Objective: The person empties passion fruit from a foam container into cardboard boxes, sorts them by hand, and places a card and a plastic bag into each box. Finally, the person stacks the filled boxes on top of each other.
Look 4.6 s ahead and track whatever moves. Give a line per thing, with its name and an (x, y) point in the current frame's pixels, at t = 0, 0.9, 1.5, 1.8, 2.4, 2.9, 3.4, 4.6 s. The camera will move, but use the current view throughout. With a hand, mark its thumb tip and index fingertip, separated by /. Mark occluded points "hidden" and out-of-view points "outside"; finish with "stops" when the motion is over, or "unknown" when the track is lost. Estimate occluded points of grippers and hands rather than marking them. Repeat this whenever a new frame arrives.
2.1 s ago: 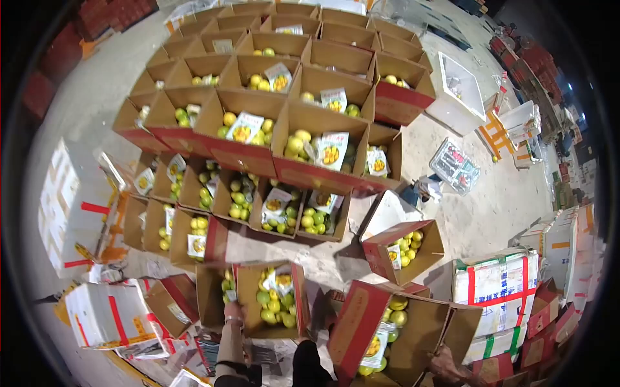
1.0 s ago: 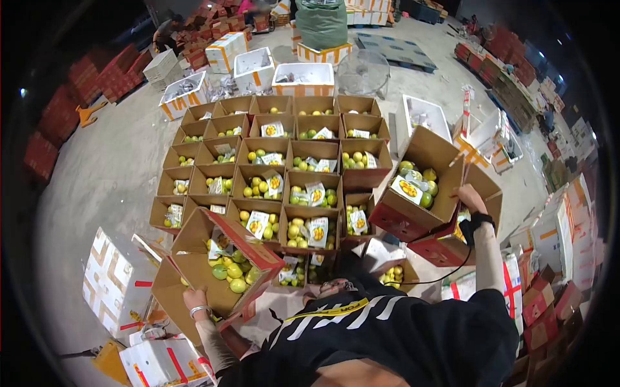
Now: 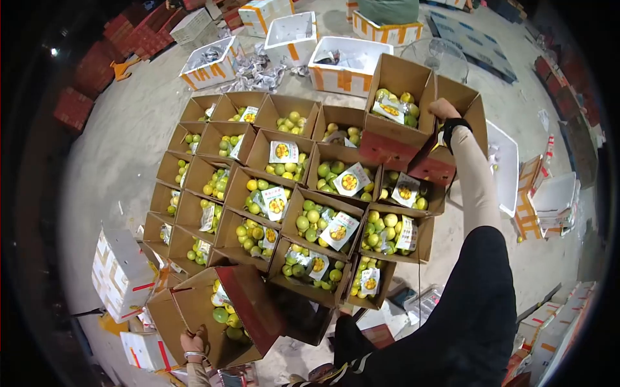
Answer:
pair of cardboard boxes of passion fruit: (215, 314) (283, 116) (321, 95) (309, 92) (297, 90) (310, 106) (293, 108) (293, 108)
pair of cardboard boxes of passion fruit: (417, 116) (418, 114) (422, 116) (428, 117) (430, 122) (388, 142) stops
cardboard box of passion fruit: (377, 354) (377, 354) (377, 354) (377, 354) (377, 354) (377, 354) (377, 354) (325, 372)
left hand: (200, 328)/(198, 326) (268, 114)/(258, 115) (320, 87)/(307, 74) (316, 98)/(307, 81) (306, 91)/(293, 77) (313, 98)/(297, 89) (247, 307)/(249, 301) (181, 335)/(182, 335)
right hand: (432, 113)/(432, 114) (428, 113)/(430, 113) (430, 112)/(431, 113) (423, 111)/(423, 111) (431, 114)/(439, 103) (408, 244)/(410, 234) outside/(352, 386) (316, 383)/(320, 381)

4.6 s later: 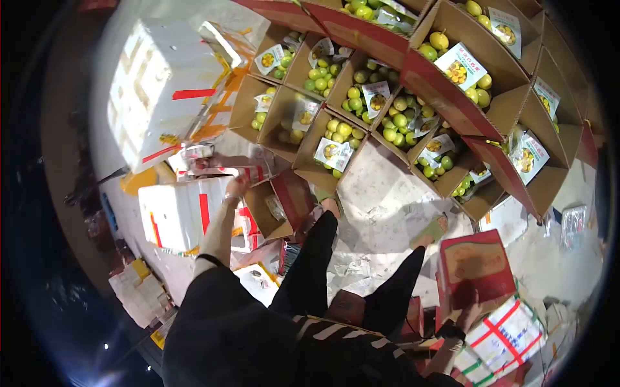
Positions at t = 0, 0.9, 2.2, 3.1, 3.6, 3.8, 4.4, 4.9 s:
pair of cardboard boxes of passion fruit: (276, 116) (277, 118) (128, 157) (79, 25) outside hidden hidden hidden
cardboard box of passion fruit: (332, 150) (331, 152) (394, 301) (325, 167) (228, 146) (217, 139) outside hidden
cardboard box of passion fruit: (475, 271) (379, 184) (456, 366) (353, 305) (218, 246) (205, 248) (103, 49) hidden
left hand: (248, 180)/(249, 180) (277, 123)/(272, 126) (129, 173)/(134, 161) (72, 41)/(77, 38) outside outside outside unknown
right hand: (475, 288)/(473, 285) (339, 173)/(342, 179) (394, 371)/(399, 374) (287, 244)/(302, 255) (179, 188)/(189, 190) (164, 181)/(176, 189) (90, 4)/(95, 8) unknown

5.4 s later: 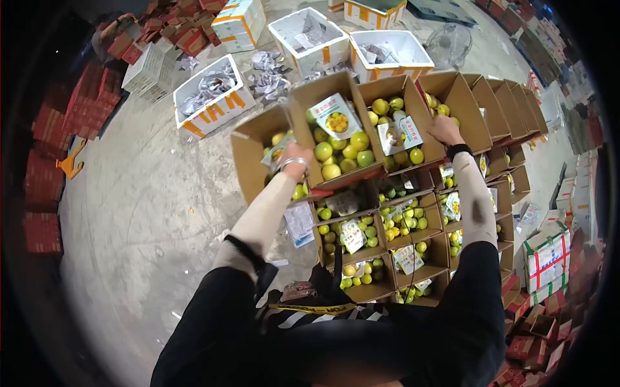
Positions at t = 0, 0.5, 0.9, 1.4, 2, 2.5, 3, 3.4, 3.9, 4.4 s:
pair of cardboard boxes of passion fruit: (312, 140) (328, 139) (320, 144) (324, 133) (330, 149) stops
cardboard box of passion fruit: (453, 111) (455, 115) (446, 125) stops
left hand: (306, 151)/(300, 152) (337, 133)/(329, 143) (234, 145)/(239, 142) (283, 162)/(305, 170) (257, 183)/(260, 184) (272, 232)/(268, 235) (332, 320)/(331, 316) (342, 308)/(342, 301) (359, 321)/(358, 317) (360, 363)/(357, 361)
right hand: (432, 127)/(437, 126) (436, 126)/(439, 114) (354, 183)/(365, 164) (336, 157)/(339, 152) (349, 281)/(357, 276) (300, 360)/(303, 357) outside/(288, 385) outside outside outside

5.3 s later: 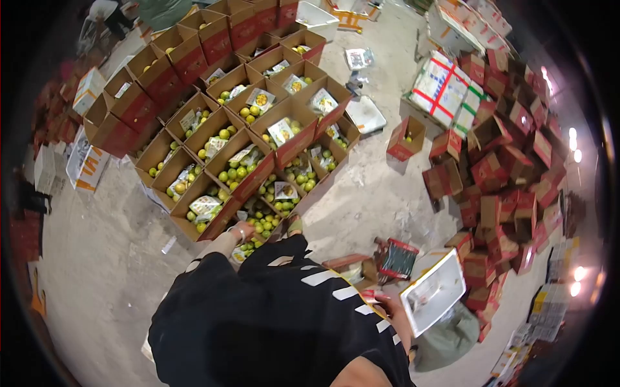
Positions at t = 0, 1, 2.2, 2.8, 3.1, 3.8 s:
pair of cardboard boxes of passion fruit: (271, 118) (271, 119) (228, 97) (140, 139) (141, 143) (144, 128)
left hand: (255, 232)/(256, 231) (271, 110)/(267, 104) (219, 65)/(209, 68) (129, 121)/(125, 122) (126, 120)/(121, 122) (159, 102)/(154, 113)
right hand: (376, 307)/(377, 299) (314, 86)/(310, 86) (319, 94)/(320, 92) (322, 92)/(319, 90) (324, 91)/(320, 88) (323, 95)/(325, 94)

